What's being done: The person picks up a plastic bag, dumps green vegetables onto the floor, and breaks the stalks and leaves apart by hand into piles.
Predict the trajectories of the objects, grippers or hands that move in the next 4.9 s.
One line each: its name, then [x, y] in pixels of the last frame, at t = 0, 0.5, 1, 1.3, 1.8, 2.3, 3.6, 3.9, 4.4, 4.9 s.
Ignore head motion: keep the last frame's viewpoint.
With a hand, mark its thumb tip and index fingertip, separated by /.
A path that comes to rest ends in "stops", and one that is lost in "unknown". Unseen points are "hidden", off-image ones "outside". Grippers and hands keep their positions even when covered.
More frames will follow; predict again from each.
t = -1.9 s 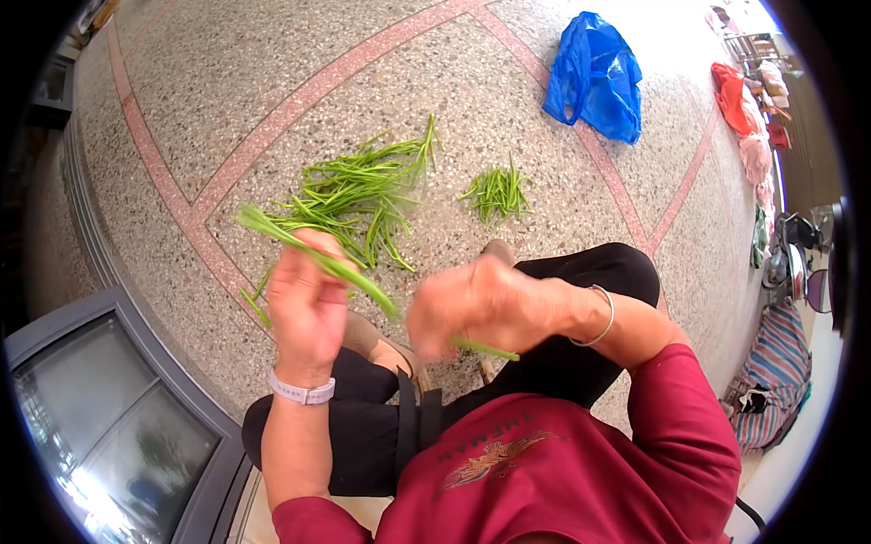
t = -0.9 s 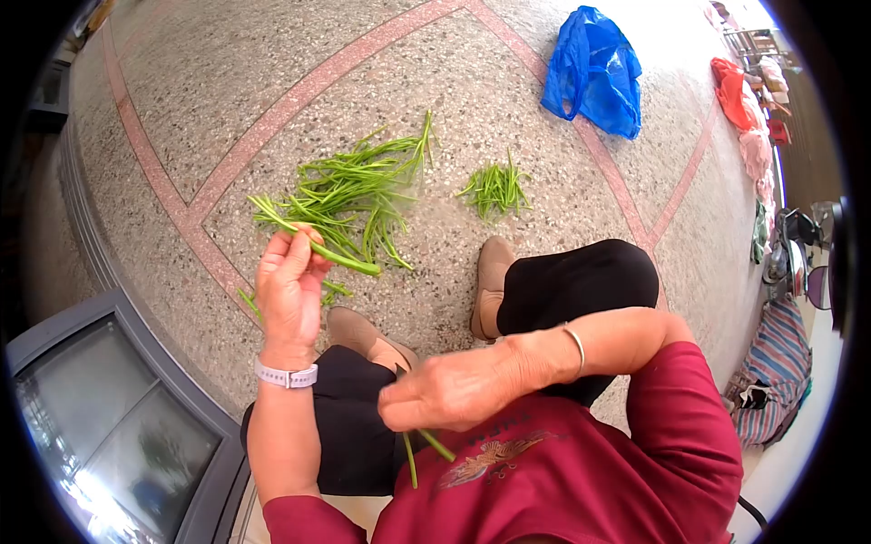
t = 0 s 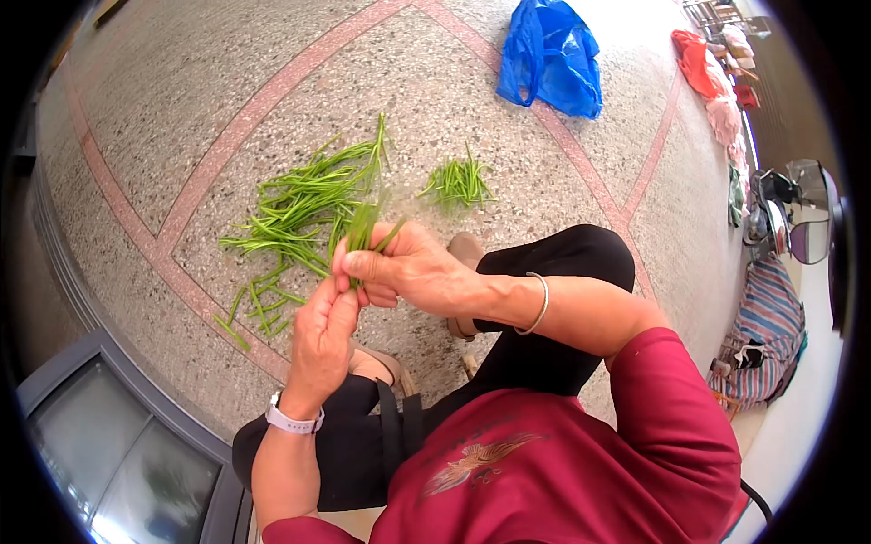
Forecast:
green vegetable stalk: [354, 269] [298, 303] hidden hidden hidden hidden hidden hidden hidden hidden
green vegetable stalk: [353, 253] [353, 253] [353, 253] [346, 247] [275, 273] [235, 266] [326, 274] [289, 254] [313, 269] [327, 272]
left hand: [348, 290]/[366, 295] [300, 319]/[299, 305] [260, 320]/[244, 290] [266, 317]/[256, 297] [303, 271]/[316, 269] [228, 254]/[238, 248] [331, 272]/[354, 285] [306, 259]/[327, 259] [323, 272]/[337, 269] [338, 274]/[358, 288]
right hand: [346, 261]/[336, 275] [438, 206]/[442, 206] [387, 269]/[375, 267] [376, 270]/[374, 267] [345, 306]/[339, 290] [382, 415]/[372, 411] [329, 263]/[331, 270] [324, 286]/[336, 283] [336, 252]/[331, 245] [337, 252]/[335, 264]

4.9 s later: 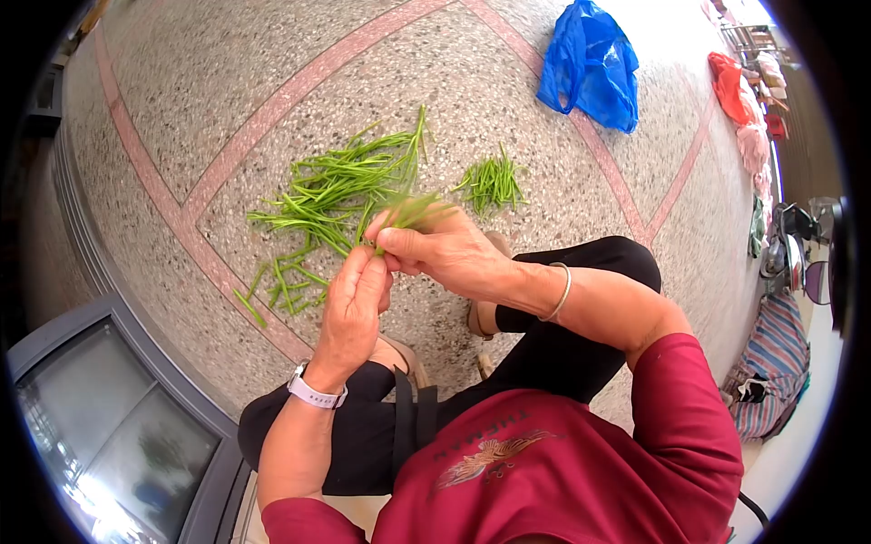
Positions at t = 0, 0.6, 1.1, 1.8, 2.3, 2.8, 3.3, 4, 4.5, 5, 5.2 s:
green vegetable stalk: [377, 252] [372, 292] hidden hidden hidden hidden hidden hidden hidden hidden hidden
green vegetable stalk: [418, 135] [418, 135] [418, 135] [418, 135] [412, 154] [374, 250] [359, 235] [365, 235] [309, 232] [372, 246] [378, 248]
left hand: [378, 257]/[395, 273] [372, 304]/[373, 293] [295, 300]/[283, 267] [319, 306]/[311, 269] [325, 287]/[322, 237] [380, 269]/[399, 259] [357, 242]/[373, 238] [381, 250]/[376, 240] [307, 234]/[322, 226] [374, 250]/[392, 261] [373, 248]/[396, 260]
right hand: [381, 235]/[376, 246] [451, 221]/[457, 227] [445, 183]/[436, 169] [421, 186]/[410, 172] [422, 156]/[424, 161] [407, 212]/[390, 214] [372, 245]/[375, 243] [367, 238]/[380, 232] [421, 418]/[420, 410] [380, 231]/[369, 232] [386, 227]/[368, 229]

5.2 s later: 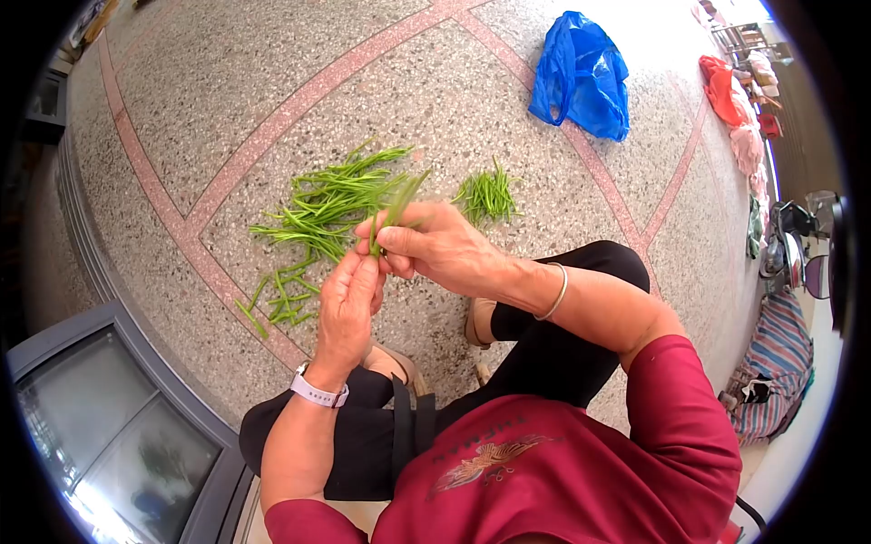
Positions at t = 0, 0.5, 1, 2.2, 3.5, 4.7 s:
green vegetable stalk: [374, 254] [391, 299] [279, 289] hidden hidden hidden
green vegetable stalk: hidden hidden hidden [334, 252] [339, 254] [351, 286]
left hand: [370, 255]/[392, 267] [398, 303]/[399, 300] [287, 307]/[276, 290] [338, 253]/[349, 264] [342, 243]/[350, 254] [352, 253]/[363, 263]
right hand: [381, 235]/[365, 238] [411, 260]/[416, 265] [496, 186]/[500, 190] [375, 283]/[363, 262] [355, 260]/[370, 256] [371, 247]/[363, 246]

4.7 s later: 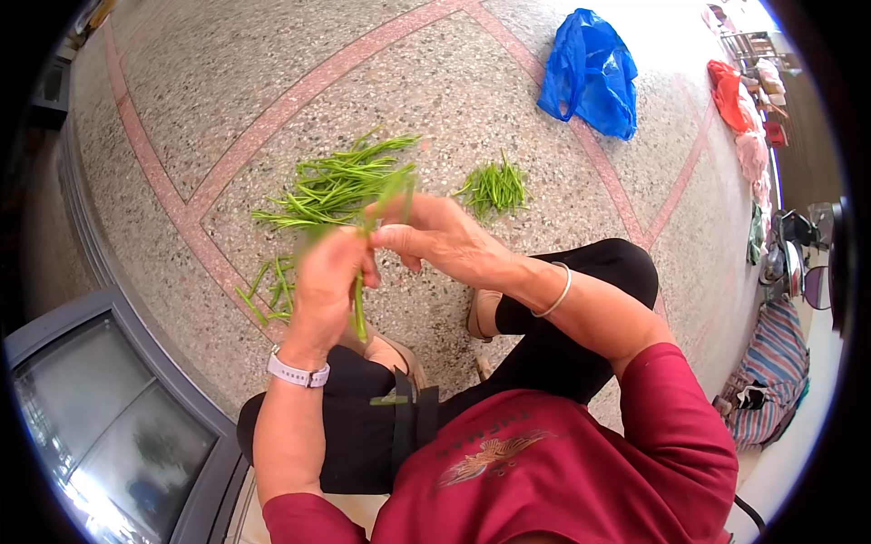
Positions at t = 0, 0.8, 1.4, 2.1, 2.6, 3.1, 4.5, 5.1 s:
green vegetable stalk: [359, 272] [391, 252] [390, 258] [279, 276] hidden hidden hidden hidden
green vegetable stalk: hidden hidden hidden [330, 239] [330, 239] [330, 239] [319, 238] [303, 238]
left hand: [360, 239]/[371, 249] [389, 257]/[402, 270] [392, 269]/[402, 283] [283, 291]/[277, 279] [258, 284]/[248, 265] [250, 286]/[242, 266] [254, 283]/[251, 272] [309, 240]/[310, 240]
right hand: [381, 232]/[372, 231] [381, 217]/[380, 237] [387, 228]/[393, 248] [504, 199]/[509, 202] [386, 302]/[387, 295] [381, 315]/[383, 310] [343, 271]/[345, 267] [336, 286]/[340, 289]

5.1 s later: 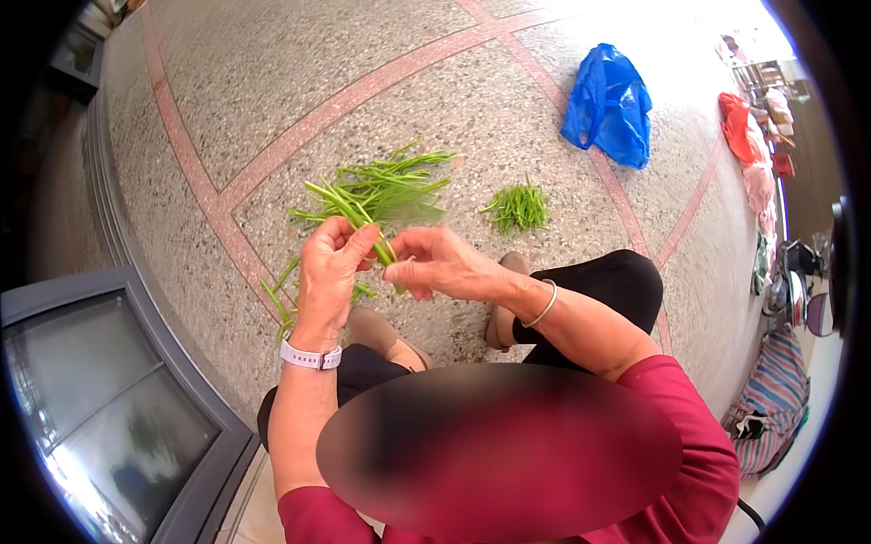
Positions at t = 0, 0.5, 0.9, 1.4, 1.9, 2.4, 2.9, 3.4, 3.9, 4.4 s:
green vegetable stalk: [362, 226] [368, 222] [423, 236] [398, 235] [434, 254] [445, 241] [365, 280] hidden hidden hidden
green vegetable stalk: hidden hidden hidden hidden hidden hidden hidden [368, 220] [355, 221] [387, 236]
left hand: [371, 226]/[368, 228] [359, 205]/[364, 209] [432, 233]/[432, 210] [397, 218]/[402, 217] [435, 241]/[448, 247] [466, 265]/[464, 270] [365, 283]/[368, 278] [353, 272]/[347, 250] [340, 271]/[332, 253] [385, 232]/[387, 234]
right hand: [394, 270]/[395, 274] [461, 386]/[449, 379] [445, 228]/[441, 227] [440, 334]/[439, 328] [450, 223]/[437, 220] [452, 234]/[447, 249] [518, 203]/[521, 211] [424, 238]/[413, 236] [375, 238]/[372, 229] [408, 259]/[401, 240]

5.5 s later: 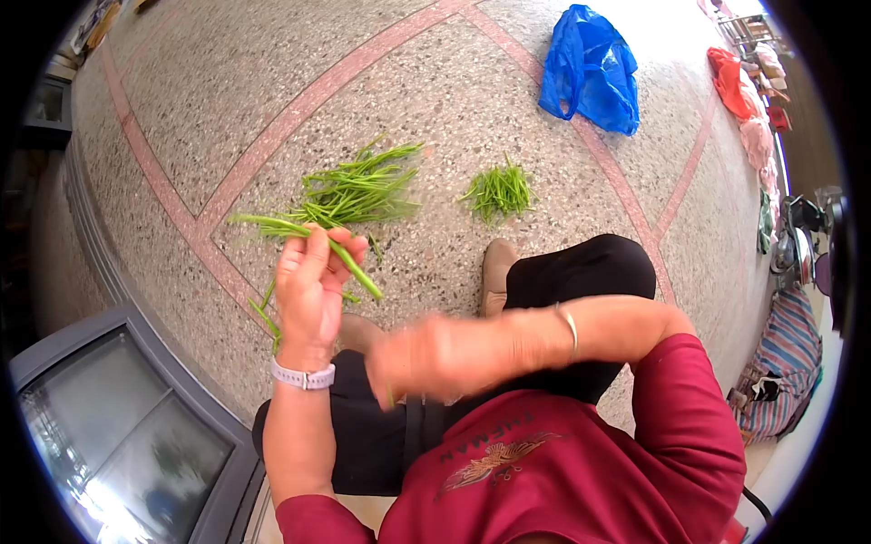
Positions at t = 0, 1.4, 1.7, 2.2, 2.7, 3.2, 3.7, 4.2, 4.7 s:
green vegetable stalk: [324, 241] [345, 244] [355, 242] [352, 246] [379, 255] [370, 294] [301, 291] hidden hidden
left hand: [323, 231]/[330, 228] [347, 248]/[350, 245] [358, 251]/[358, 249] [356, 253]/[358, 251] [378, 262]/[392, 263] [372, 299]/[376, 293] [310, 303]/[298, 285] [332, 294]/[324, 274] [368, 288]/[361, 260]
right hand: [417, 360]/[406, 357] [404, 312]/[395, 298] [404, 242]/[379, 221] [379, 231]/[370, 221] [386, 231]/[382, 246] [448, 233]/[451, 238] [480, 195]/[481, 191] [410, 220]/[399, 203] [412, 209]/[407, 207]

